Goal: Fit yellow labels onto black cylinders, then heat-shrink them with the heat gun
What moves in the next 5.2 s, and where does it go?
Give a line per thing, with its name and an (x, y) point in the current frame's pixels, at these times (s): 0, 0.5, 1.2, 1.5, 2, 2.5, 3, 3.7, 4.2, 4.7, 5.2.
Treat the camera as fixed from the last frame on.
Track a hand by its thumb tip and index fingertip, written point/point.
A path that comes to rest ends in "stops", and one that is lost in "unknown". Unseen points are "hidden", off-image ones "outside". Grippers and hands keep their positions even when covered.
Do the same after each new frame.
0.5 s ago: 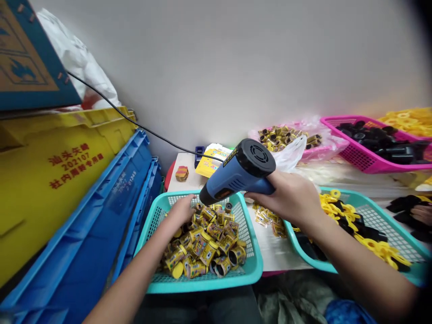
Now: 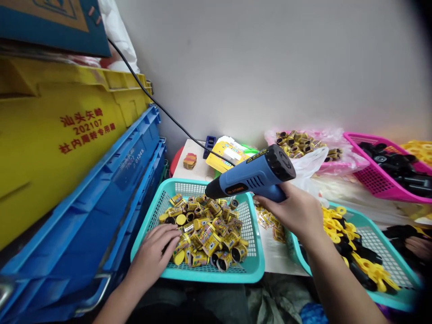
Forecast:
blue heat gun: (255, 175) (250, 175) (247, 175) (246, 174) (245, 174) (244, 173) (242, 174) (239, 173) (238, 175) (242, 169) (242, 173)
right hand: (258, 196)/(270, 185) (255, 196)/(267, 186) (252, 196)/(265, 185) (251, 195)/(264, 186) (249, 195)/(262, 185) (249, 194)/(262, 183) (248, 195)/(259, 182) (245, 194)/(258, 183) (244, 194)/(257, 184) (248, 190)/(264, 181) (252, 191)/(268, 186)

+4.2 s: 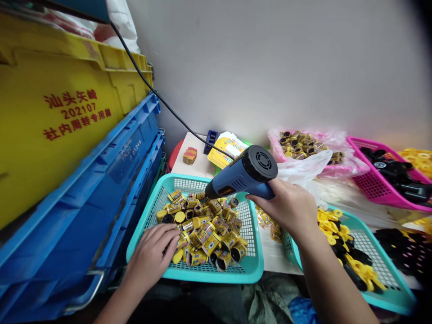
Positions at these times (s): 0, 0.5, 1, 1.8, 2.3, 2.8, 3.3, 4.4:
blue heat gun: (244, 174) (250, 168) (251, 172) (252, 174) (267, 177) (269, 178) hidden (225, 164)
left hand: (176, 239)/(180, 234) (176, 239)/(181, 234) (177, 239)/(180, 234) (177, 239)/(181, 234) (178, 239)/(181, 234) (196, 216)/(199, 211) (211, 202)/(215, 195) (153, 219)/(157, 210)
right hand: (250, 195)/(264, 185) (256, 191)/(272, 183) (260, 192)/(277, 187) (262, 196)/(275, 186) (275, 201)/(286, 184) (284, 203)/(298, 188) unknown

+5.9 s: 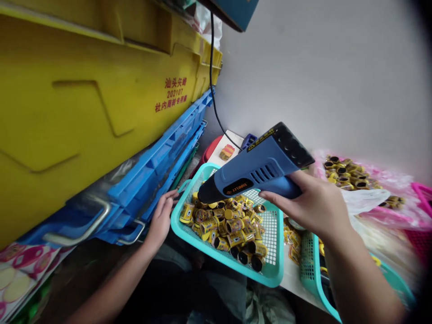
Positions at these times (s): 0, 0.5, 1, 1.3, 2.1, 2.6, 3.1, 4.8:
blue heat gun: (260, 168) (246, 167) (244, 167) (240, 157) (240, 161) (240, 161) (252, 160) (350, 210)
pile of yellow-labelled cylinders: (223, 225) (223, 225) (223, 225) (223, 225) (223, 225) (223, 225) (223, 225) (231, 220)
left hand: (172, 196)/(177, 193) (170, 199)/(175, 197) (167, 205)/(174, 201) (186, 226)/(191, 217) (181, 229)/(188, 228) (180, 230)/(188, 228) (183, 215)/(181, 222) (225, 219)/(229, 215)
right hand: (264, 193)/(281, 185) (250, 190)/(265, 180) (249, 191)/(263, 177) (247, 178)/(259, 165) (247, 178)/(258, 166) (248, 179)/(257, 169) (257, 179)/(268, 172) (352, 237)/(375, 231)

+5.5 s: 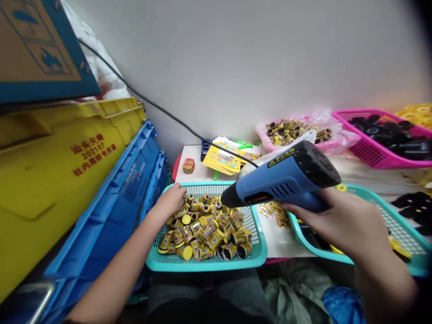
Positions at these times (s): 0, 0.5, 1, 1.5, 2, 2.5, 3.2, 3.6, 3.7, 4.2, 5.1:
blue heat gun: (283, 178) (220, 162) (198, 160) (216, 155) (269, 178) (284, 181) (280, 172) (295, 177) (300, 185) (273, 171) (289, 195)
pile of yellow-labelled cylinders: (207, 229) (207, 229) (207, 229) (207, 229) (207, 229) (207, 229) (207, 229) (202, 222) (201, 222) (201, 221) (206, 220)
left hand: (182, 199)/(185, 200) (162, 214)/(161, 206) (157, 227)/(157, 217) (160, 221)/(162, 213) (174, 199)/(177, 203) (153, 178)/(158, 176) (173, 192)/(178, 190) (211, 230)/(220, 217) (211, 227)/(218, 214) (200, 232)/(205, 224) (179, 226)/(184, 218)
right hand: (286, 204)/(306, 196) (229, 184)/(239, 170) (207, 179)/(216, 163) (220, 176)/(235, 166) (272, 195)/(281, 193) (278, 204)/(295, 197) (276, 200)/(300, 190) (296, 205)/(324, 200) (301, 211)/(327, 208) (277, 191)/(298, 184) (296, 215)/(310, 206)

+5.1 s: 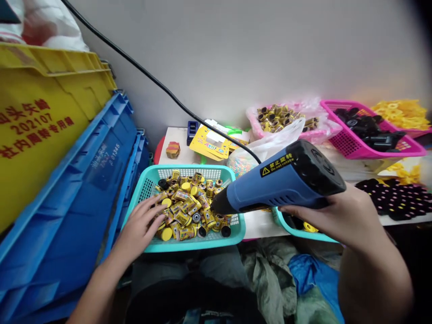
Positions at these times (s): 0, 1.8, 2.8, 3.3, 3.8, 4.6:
blue heat gun: (280, 183) (280, 180) hidden (229, 180) (311, 171) hidden
teal plastic basket: (185, 208) (196, 206) (186, 206) (190, 206) stops
left hand: (162, 216)/(168, 207) (162, 218)/(165, 216) (152, 223)/(144, 209) (125, 229)/(119, 218) (238, 234)/(228, 235) (227, 220)/(223, 220)

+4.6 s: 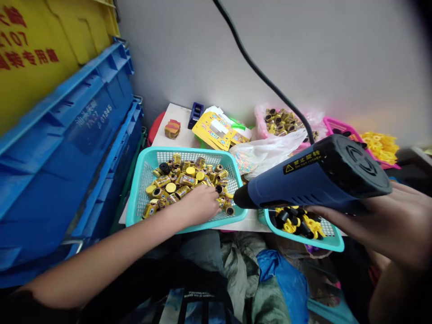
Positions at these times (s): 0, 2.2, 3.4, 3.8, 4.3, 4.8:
blue heat gun: hidden (284, 161) (299, 166) (321, 161) (316, 168) (275, 170)
pile of yellow-labelled cylinders: (187, 188) (185, 191) (189, 189) (185, 187) (190, 188) (195, 192)
left hand: (220, 210)/(215, 209) (144, 188)/(135, 173) (216, 193)/(212, 197) (218, 194)/(220, 189) (215, 192)/(223, 184) (175, 205)/(172, 200)

